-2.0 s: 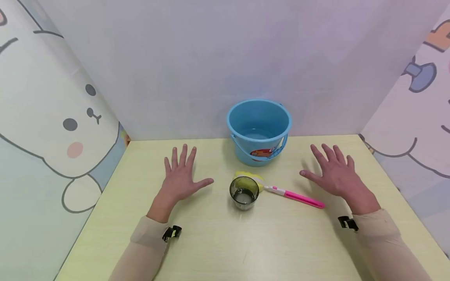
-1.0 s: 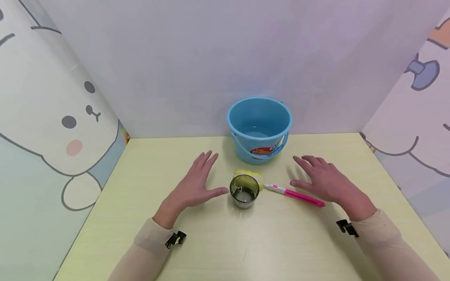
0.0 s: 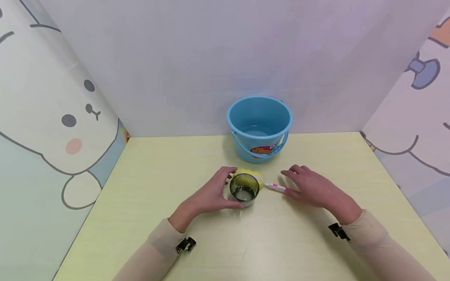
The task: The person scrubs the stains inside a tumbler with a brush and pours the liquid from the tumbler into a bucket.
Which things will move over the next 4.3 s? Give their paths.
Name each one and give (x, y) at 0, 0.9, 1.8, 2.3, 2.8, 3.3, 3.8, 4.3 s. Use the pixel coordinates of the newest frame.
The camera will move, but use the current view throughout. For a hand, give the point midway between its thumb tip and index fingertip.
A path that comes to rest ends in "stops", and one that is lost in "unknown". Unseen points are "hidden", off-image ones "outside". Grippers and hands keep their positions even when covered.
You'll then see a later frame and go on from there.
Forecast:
yellow sponge brush with pink handle: (278, 188) (278, 188) (284, 175) (295, 166) (295, 162) (285, 158) (274, 158) (268, 160)
right hand: (286, 185) (285, 196) (297, 184) (310, 175) (312, 165) (303, 161) (285, 160) (277, 163)

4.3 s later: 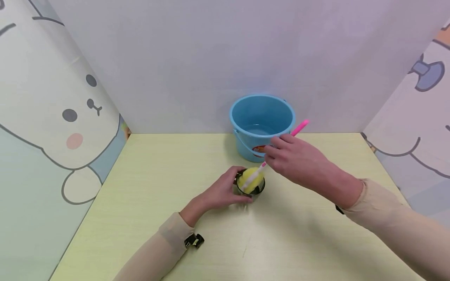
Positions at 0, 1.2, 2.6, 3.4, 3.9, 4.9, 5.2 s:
right hand: (279, 162) (268, 160) (265, 164) (269, 165) (270, 169) (268, 160) (270, 159)

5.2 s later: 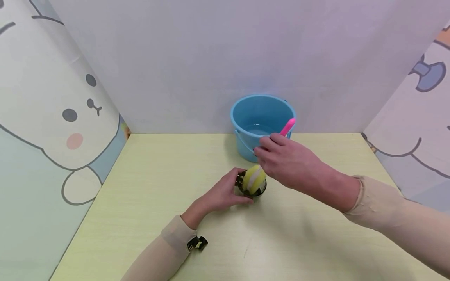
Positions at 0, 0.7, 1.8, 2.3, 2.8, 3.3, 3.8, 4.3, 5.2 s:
yellow sponge brush with pink handle: (268, 158) (272, 158) (272, 160) (273, 157) (278, 158) (282, 158) (279, 160) (275, 159) (279, 156)
right hand: (272, 160) (278, 166) (277, 168) (280, 164) (285, 165) (287, 168) (285, 169) (280, 167) (285, 160)

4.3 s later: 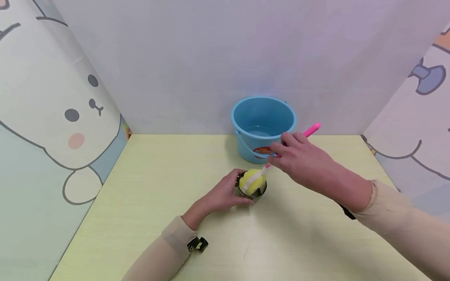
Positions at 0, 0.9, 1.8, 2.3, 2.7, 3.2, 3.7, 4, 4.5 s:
yellow sponge brush with pink handle: (276, 160) (279, 157) (289, 159) (285, 161) (279, 162) (277, 160) (279, 157) (282, 156) (293, 158)
right hand: (280, 167) (285, 161) (295, 166) (291, 169) (284, 169) (281, 166) (283, 161) (289, 160) (303, 163)

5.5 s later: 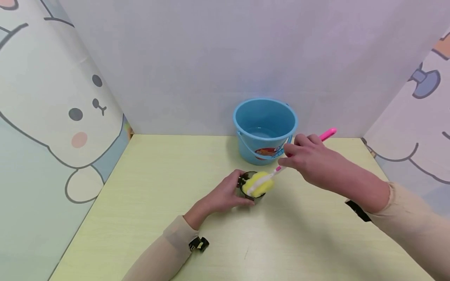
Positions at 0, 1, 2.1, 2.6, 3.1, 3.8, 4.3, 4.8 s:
yellow sponge brush with pink handle: (285, 164) (286, 161) (295, 170) (296, 172) (301, 171) (313, 171) (322, 174) (323, 181)
right hand: (290, 169) (292, 164) (306, 175) (306, 178) (310, 177) (324, 176) (331, 179) (333, 185)

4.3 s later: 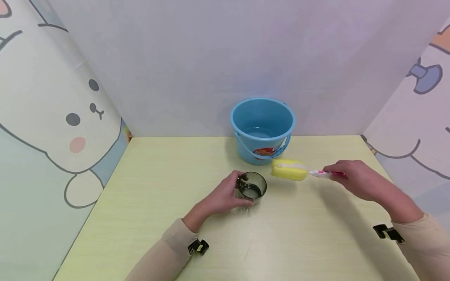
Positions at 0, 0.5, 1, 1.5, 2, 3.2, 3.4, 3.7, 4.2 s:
yellow sponge brush with pink handle: (321, 173) (322, 180) (318, 187) (316, 190) stops
right hand: (331, 177) (333, 184) (328, 191) (327, 193) (324, 196) (319, 159) (317, 149) (312, 135) (304, 119)

